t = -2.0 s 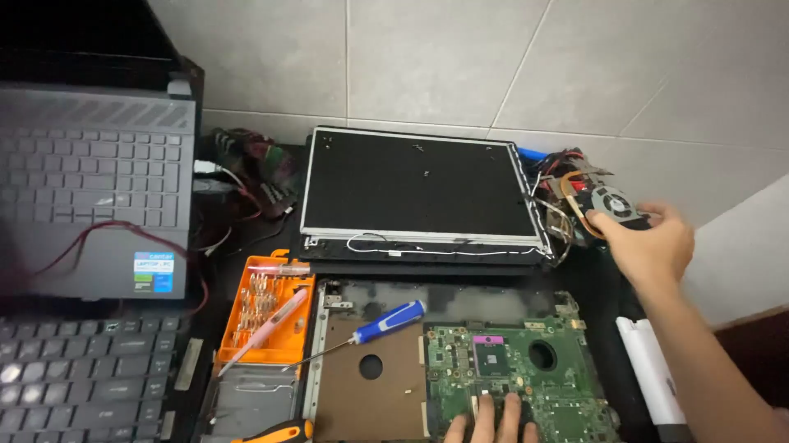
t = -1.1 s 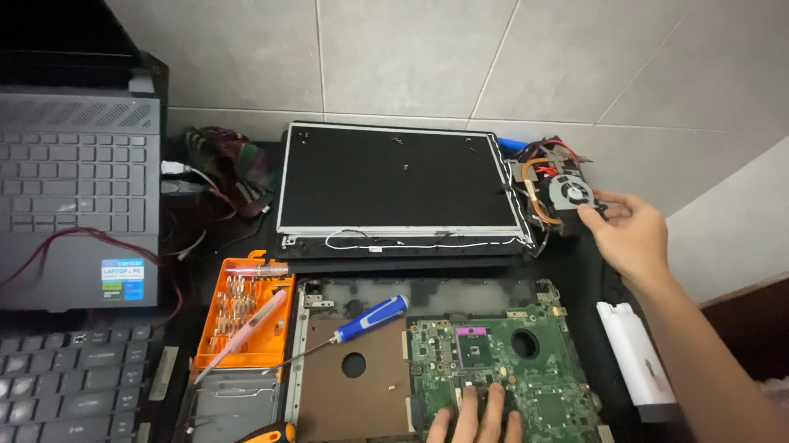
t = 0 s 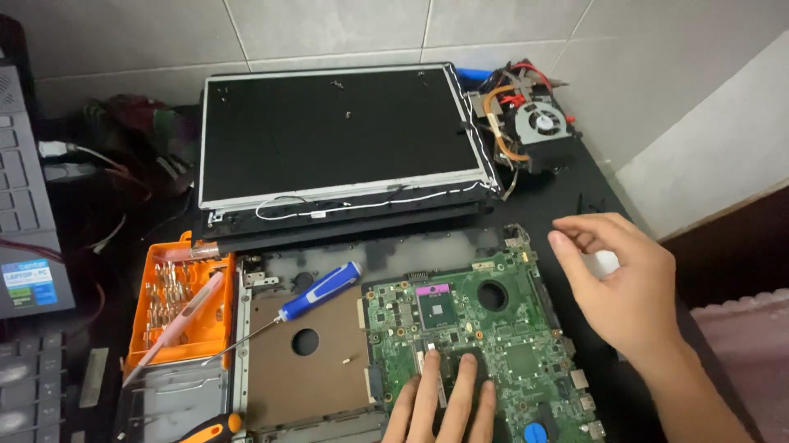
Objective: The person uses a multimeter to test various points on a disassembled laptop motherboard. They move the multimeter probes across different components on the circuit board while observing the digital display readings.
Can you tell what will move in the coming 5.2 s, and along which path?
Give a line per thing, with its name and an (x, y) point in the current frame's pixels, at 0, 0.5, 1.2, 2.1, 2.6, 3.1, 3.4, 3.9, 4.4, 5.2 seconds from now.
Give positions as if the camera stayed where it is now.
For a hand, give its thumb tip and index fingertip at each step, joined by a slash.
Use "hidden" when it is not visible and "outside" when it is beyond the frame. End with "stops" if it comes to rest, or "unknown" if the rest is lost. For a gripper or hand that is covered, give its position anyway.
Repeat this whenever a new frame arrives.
white cleaning brush: (602, 265) (602, 265) (602, 265) (586, 264) (541, 283) (562, 262) (552, 267) (588, 264) (603, 276) (591, 279)
right hand: (557, 236)/(555, 229) (578, 236)/(579, 228) (572, 239)/(577, 232) (606, 239)/(589, 211) (539, 281)/(524, 243) (559, 264)/(562, 219) (552, 268)/(553, 223) (582, 246)/(589, 219) (560, 256)/(588, 229) (558, 258)/(573, 249)

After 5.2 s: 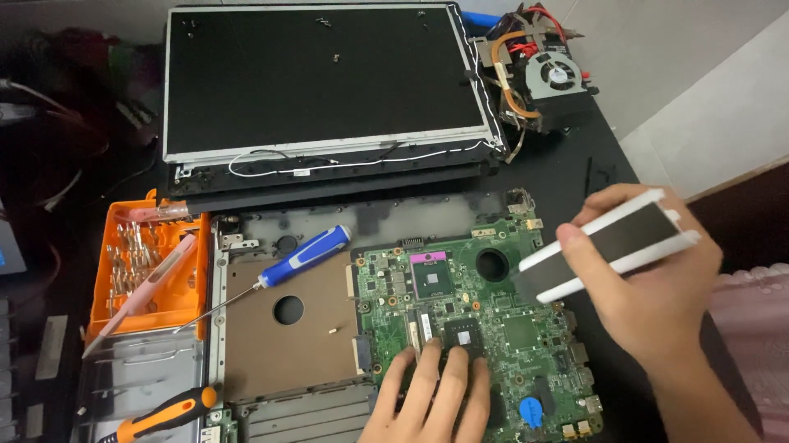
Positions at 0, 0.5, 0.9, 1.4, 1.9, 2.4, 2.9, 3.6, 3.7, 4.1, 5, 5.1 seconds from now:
white cleaning brush: (604, 247) (596, 244) (604, 240) (607, 238) (601, 236) (591, 241) (593, 240) (581, 270) (585, 260) (575, 277) (630, 249) (600, 228)
right hand: (568, 225)/(586, 215) (564, 223)/(580, 214) (573, 218)/(593, 207) (576, 215)/(602, 199) (571, 215)/(585, 202) (560, 220)/(578, 203) (555, 221)/(575, 194) (538, 257)/(545, 234) (543, 248)/(551, 229) (529, 265)/(535, 230) (598, 193)/(599, 223) (564, 211)/(570, 195)

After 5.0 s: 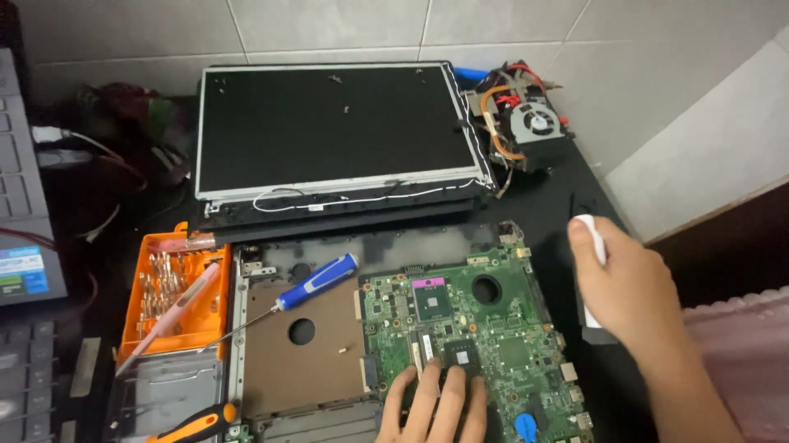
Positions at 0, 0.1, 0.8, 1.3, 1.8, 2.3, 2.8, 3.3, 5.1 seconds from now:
cooling fan with copper heat pipe: (526, 123) (526, 123) (526, 123) (515, 123) (512, 99) (419, 159) stops
white cleaning brush: (592, 271) (567, 253) (575, 276) stops
blue-handled screwdriver: (304, 288) (304, 288) (304, 288) (304, 288) (304, 288) (304, 288) (304, 288) (304, 288) (331, 232)
left hand: (492, 401)/(484, 383) (491, 400)/(485, 384) (487, 373)/(471, 367) (491, 373)/(473, 362) (488, 372)/(472, 367) (487, 369)/(472, 364) (486, 372)/(473, 364) (488, 373)/(475, 367) (315, 253)/(313, 229)
right hand: (575, 226)/(580, 252) (548, 241)/(554, 227) (530, 185)/(555, 152) (496, 164)/(533, 93) (484, 149)/(523, 66) (387, 204)/(438, 137) (433, 136)/(466, 105) (518, 131)/(545, 114) unknown

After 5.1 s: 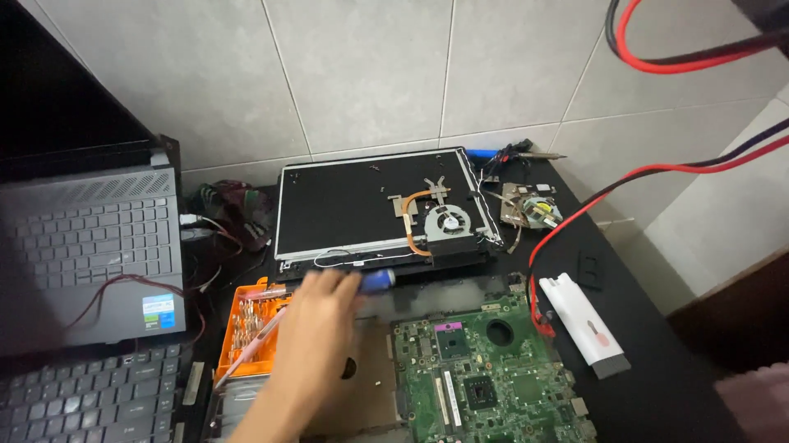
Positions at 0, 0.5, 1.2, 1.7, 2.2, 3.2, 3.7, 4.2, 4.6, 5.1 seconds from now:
black digital multimeter: hidden (702, 156) (443, 347) (327, 333) (317, 338) (326, 332) stops
blue-handled screwdriver: (369, 282) (372, 234) (353, 233) stops
red multimeter probe: (542, 325) (542, 325) (542, 325) (542, 325) (500, 377) (504, 397) (465, 427) (428, 439) (490, 371) (557, 423)
black multimeter probe: hidden hidden hidden hidden hidden hidden hidden hidden (398, 442) outside
left hand: (357, 298)/(356, 280) (364, 240)/(369, 224) (406, 324)/(439, 332) (309, 338)/(311, 340) (304, 346)/(312, 347) (316, 355)/(300, 332) unknown

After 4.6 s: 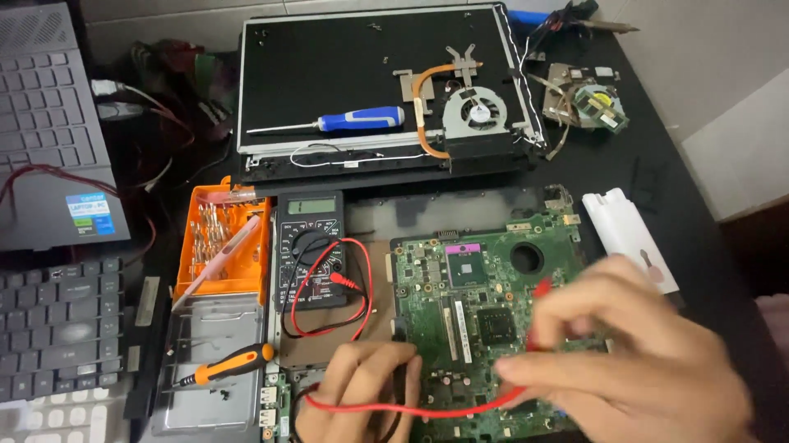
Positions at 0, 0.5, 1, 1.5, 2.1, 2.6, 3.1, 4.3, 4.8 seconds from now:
red multimeter probe: (538, 322) (596, 370) (559, 373) (562, 372) (555, 375) stops
black multimeter probe: (399, 388) (356, 385) (411, 402) (431, 364) (437, 363) stops
left hand: (413, 357)/(420, 355) (388, 366)/(399, 367) (444, 367)/(451, 372) (456, 353)/(464, 357) stops
right hand: (503, 362)/(493, 367) (612, 382)/(628, 379) (555, 362)/(545, 355) (530, 363)/(536, 362) (537, 362)/(528, 365) (532, 359)/(523, 359) (525, 360)/(522, 356) (516, 361)/(512, 357) (517, 361)/(512, 358)

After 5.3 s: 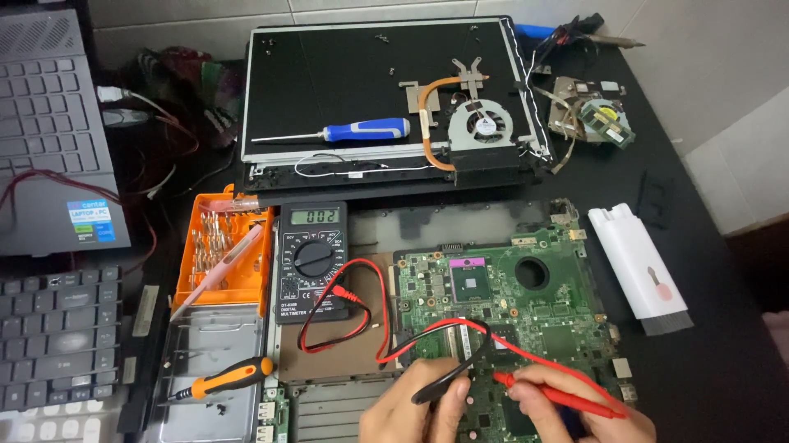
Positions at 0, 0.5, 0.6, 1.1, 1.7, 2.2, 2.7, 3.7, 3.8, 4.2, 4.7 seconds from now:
red multimeter probe: (555, 394) (555, 395) (555, 394) (553, 394) (554, 393) (555, 390) (549, 280) stops
black multimeter probe: (440, 385) (441, 388) (439, 388) (439, 387) (439, 388) (438, 386) (441, 310) (433, 316) stops
left hand: (461, 374)/(471, 383) (459, 376)/(470, 381) (459, 376)/(469, 380) (458, 375)/(472, 381) (461, 374)/(473, 382) (460, 373)/(472, 385) (462, 313)/(469, 304) (448, 318)/(455, 299) stops
right hand: (519, 383)/(516, 378) (520, 381)/(517, 374) (524, 382)/(517, 372) (522, 381)/(514, 376) (524, 381)/(517, 375) (521, 378)/(514, 371) (521, 286)/(510, 289) stops

